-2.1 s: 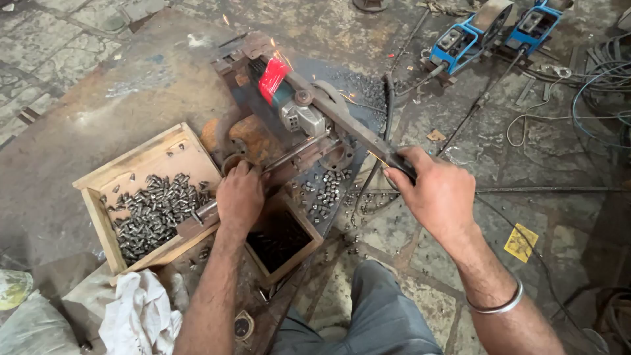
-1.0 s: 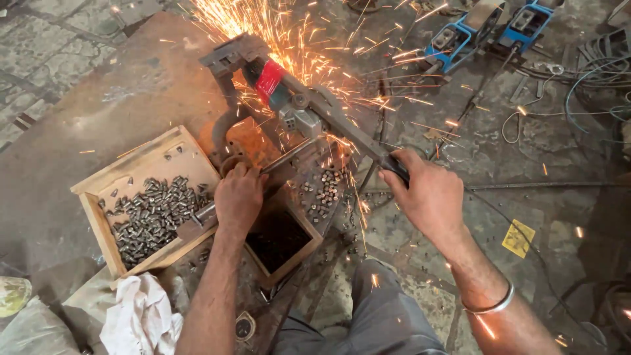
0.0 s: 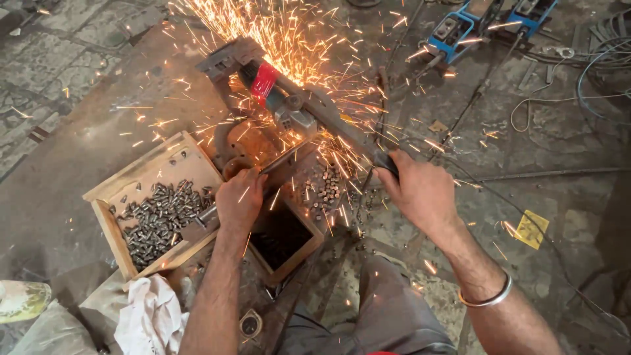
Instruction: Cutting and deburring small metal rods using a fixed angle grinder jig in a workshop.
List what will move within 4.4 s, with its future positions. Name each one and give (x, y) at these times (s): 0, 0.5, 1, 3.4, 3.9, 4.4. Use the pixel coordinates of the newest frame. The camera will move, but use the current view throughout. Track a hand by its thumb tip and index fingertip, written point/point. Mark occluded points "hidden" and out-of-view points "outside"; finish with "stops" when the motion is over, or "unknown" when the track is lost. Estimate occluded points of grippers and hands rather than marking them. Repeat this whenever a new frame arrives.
long steel rod: (261, 175) (261, 175) (267, 173) (180, 259) (197, 291) (265, 260)
left hand: (265, 175)/(257, 175) (265, 175)/(258, 171) (272, 171)/(263, 171) (163, 259)/(180, 255) (172, 295)/(194, 283) (248, 261)/(261, 251)

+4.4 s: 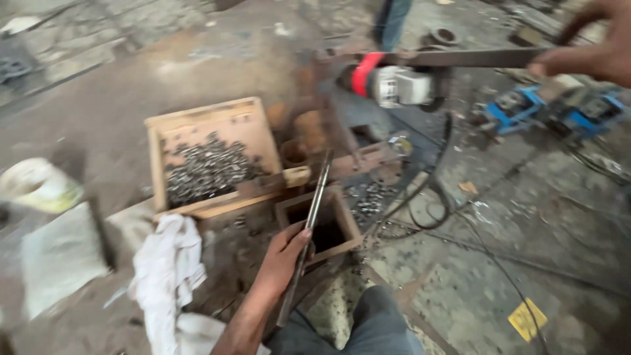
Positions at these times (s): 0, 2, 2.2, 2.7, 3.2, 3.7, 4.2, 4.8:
angle grinder with red tape and lever handle: hidden hidden (399, 91) (413, 86) (397, 85) (391, 89) (395, 90) (396, 93)
long steel rod: (307, 237) (265, 207) (264, 210) (262, 215) (269, 200) stops
left hand: (305, 229)/(316, 225) (269, 225)/(261, 214) (269, 225)/(263, 213) (257, 243)/(248, 228) (267, 243)/(268, 233) (313, 224)/(313, 222) (308, 223)/(309, 220) (314, 206)/(313, 207)

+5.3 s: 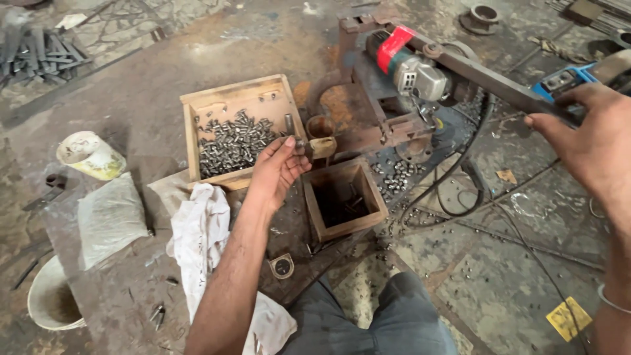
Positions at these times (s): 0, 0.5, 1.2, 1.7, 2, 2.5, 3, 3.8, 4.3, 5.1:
angle grinder with red tape and lever handle: (427, 71) (426, 73) (423, 68) (432, 81) (448, 78) (428, 68) (435, 64) (439, 67) (439, 67) (435, 70)
long steel rod: (300, 184) (300, 184) (300, 184) (300, 184) (300, 184) (300, 184) (297, 160) (345, 134) (345, 133) (352, 133)
small metal piece: (299, 146) (275, 107) (277, 100) hidden hidden hidden hidden hidden hidden hidden
left hand: (292, 142)/(298, 145) (281, 117)/(282, 103) (286, 103)/(289, 99) (275, 126)/(263, 112) unknown
right hand: (528, 121)/(560, 107) (524, 124)/(560, 108) (520, 117)/(560, 94) (498, 128)/(533, 122) (504, 122)/(535, 116) (510, 116)/(546, 99) (520, 108)/(560, 90) (522, 104)/(558, 86) (520, 105)/(557, 89) (514, 119)/(549, 104)

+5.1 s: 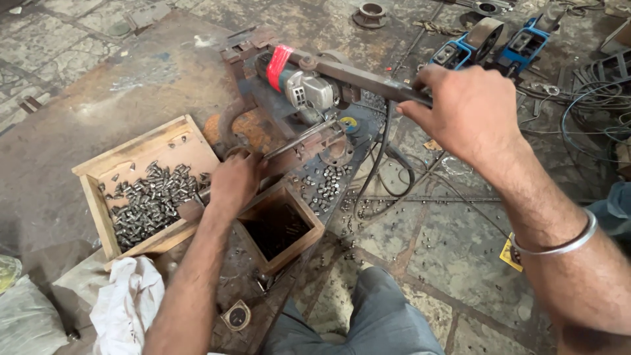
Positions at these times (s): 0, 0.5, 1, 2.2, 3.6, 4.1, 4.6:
angle grinder with red tape and lever handle: (313, 83) (317, 96) (319, 95) (316, 95) stops
left hand: (265, 164)/(259, 162) (279, 156)/(269, 159) (278, 158)/(264, 162) (278, 156)/(266, 158) (279, 155)/(268, 149) (278, 155)/(266, 153) (279, 154)/(266, 156)
right hand: (400, 111)/(426, 88) (394, 150)/(415, 134) (395, 159)/(411, 143) (393, 159)/(408, 136) (392, 159)/(408, 142) stops

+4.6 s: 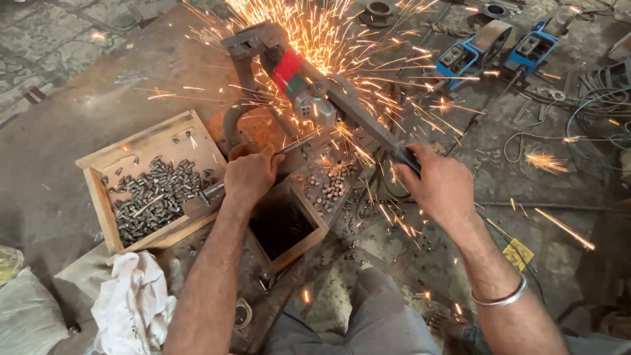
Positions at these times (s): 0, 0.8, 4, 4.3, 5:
angle grinder with red tape and lever handle: (317, 99) (317, 99) hidden hidden (354, 74)
long steel rod: (270, 158) (270, 156) (216, 304) (202, 279) (333, 220)
left hand: (282, 157)/(268, 157) (282, 156)/(269, 160) (219, 327)/(219, 298) (205, 304)/(204, 284) (335, 211)/(336, 196)

